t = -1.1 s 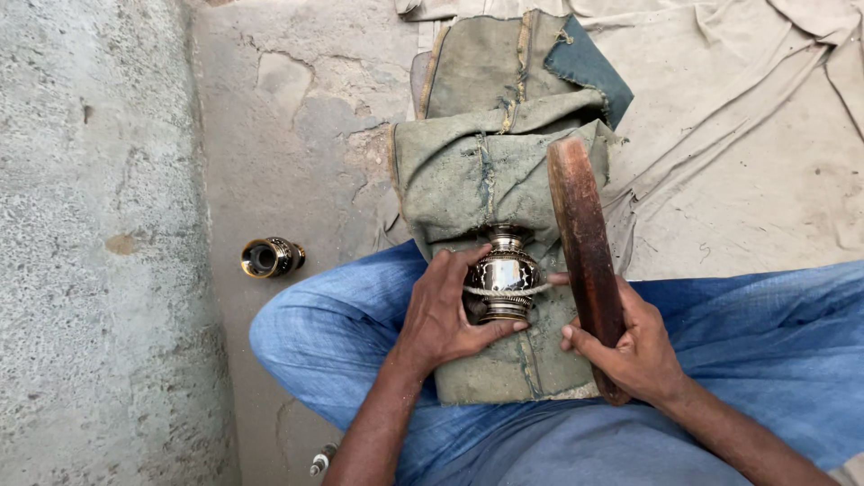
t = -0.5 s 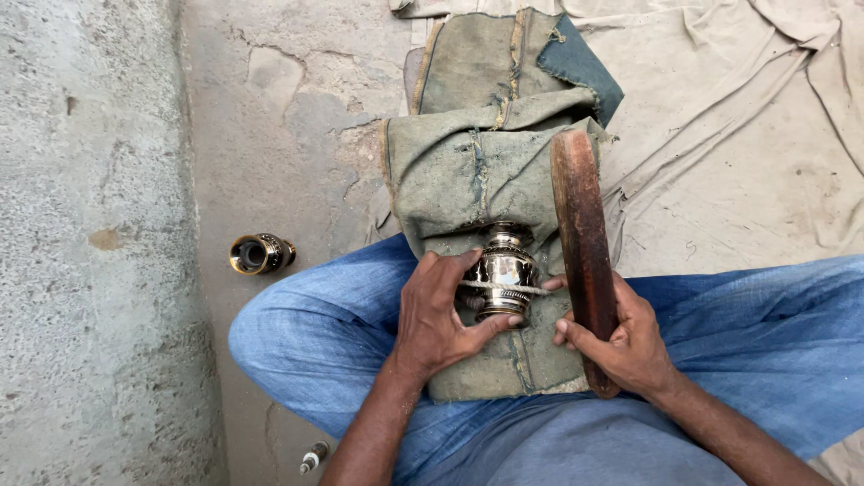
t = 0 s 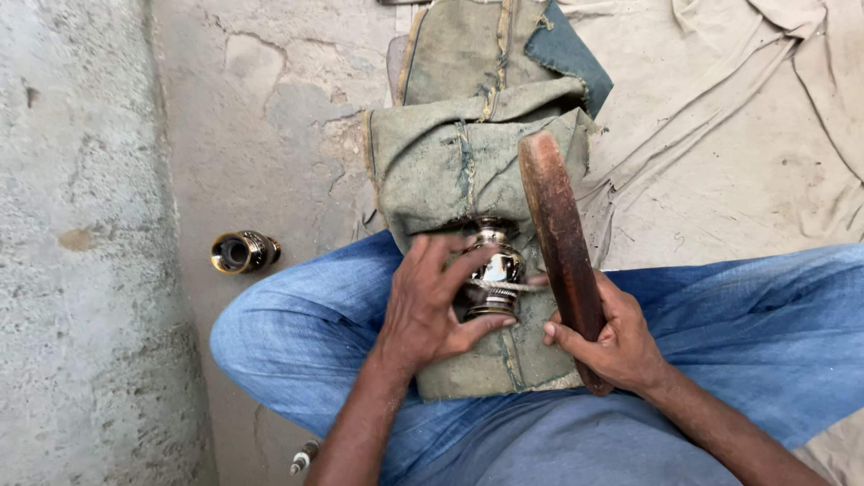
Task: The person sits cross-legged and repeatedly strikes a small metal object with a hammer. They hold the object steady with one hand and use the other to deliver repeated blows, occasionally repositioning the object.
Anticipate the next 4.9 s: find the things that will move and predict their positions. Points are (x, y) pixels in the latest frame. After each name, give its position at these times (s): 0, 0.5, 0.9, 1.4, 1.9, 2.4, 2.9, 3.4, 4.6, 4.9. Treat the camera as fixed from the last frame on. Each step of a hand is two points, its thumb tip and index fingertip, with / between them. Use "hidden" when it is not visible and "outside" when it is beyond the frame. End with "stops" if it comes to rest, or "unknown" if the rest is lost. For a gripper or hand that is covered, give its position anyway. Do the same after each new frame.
long wooden mallet stick: (563, 259) (570, 255) (570, 255) (583, 256) (598, 260) (752, 194) (648, 75) (615, 114) (639, 150) (628, 138)
dark metal chisel: hidden (454, 299) (460, 350) (342, 274) (452, 237) (493, 218) (491, 210) stops
left hand: (511, 330)/(494, 243) (499, 324)/(466, 258) (488, 324)/(483, 302) (337, 287)/(338, 261) (472, 251)/(465, 231) (508, 245)/(495, 215) (510, 238)/(489, 196) stops
right hand: (548, 329)/(546, 274) (552, 320)/(556, 261) (553, 324)/(555, 265) (560, 327)/(563, 270) (589, 326)/(582, 266) (677, 262)/(680, 197) (694, 163)/(674, 96) (694, 151)/(645, 96) (699, 157)/(658, 105) (688, 165)/(651, 104)

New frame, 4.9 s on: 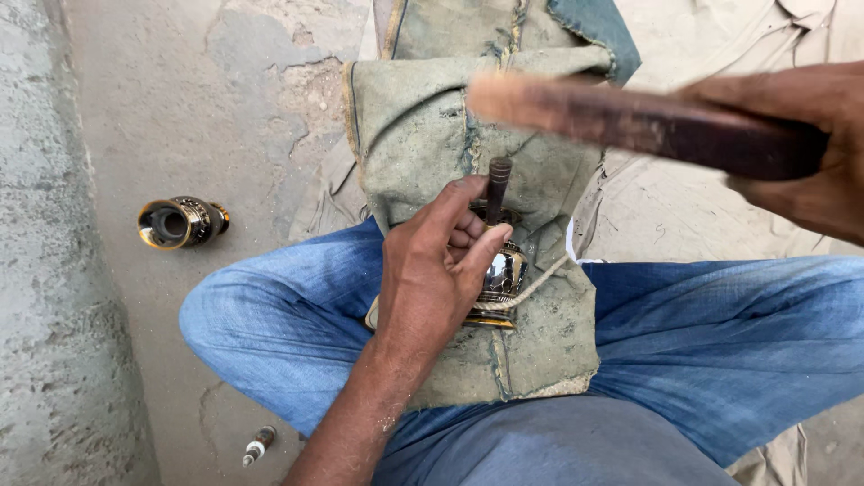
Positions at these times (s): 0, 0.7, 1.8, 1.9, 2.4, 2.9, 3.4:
long wooden mallet stick: (648, 124) (645, 97) (759, 157) (720, 158) (753, 158) (726, 154) (634, 274)
dark metal chisel: (495, 197) (505, 201) (519, 191) (515, 190) (534, 201) (537, 202) (528, 252)
left hand: (507, 233)/(486, 180) (511, 240)/(500, 187) (522, 232)/(513, 187) (519, 232)/(510, 189) (528, 242)/(533, 193) (532, 243)/(539, 193) (535, 292)/(530, 245)
right hand: (709, 163)/(683, 86) (684, 188)/(660, 107) (703, 255)/(728, 179) (696, 264)/(708, 201) (703, 248)/(718, 192) (703, 254)/(703, 199) (622, 355)/(630, 310)

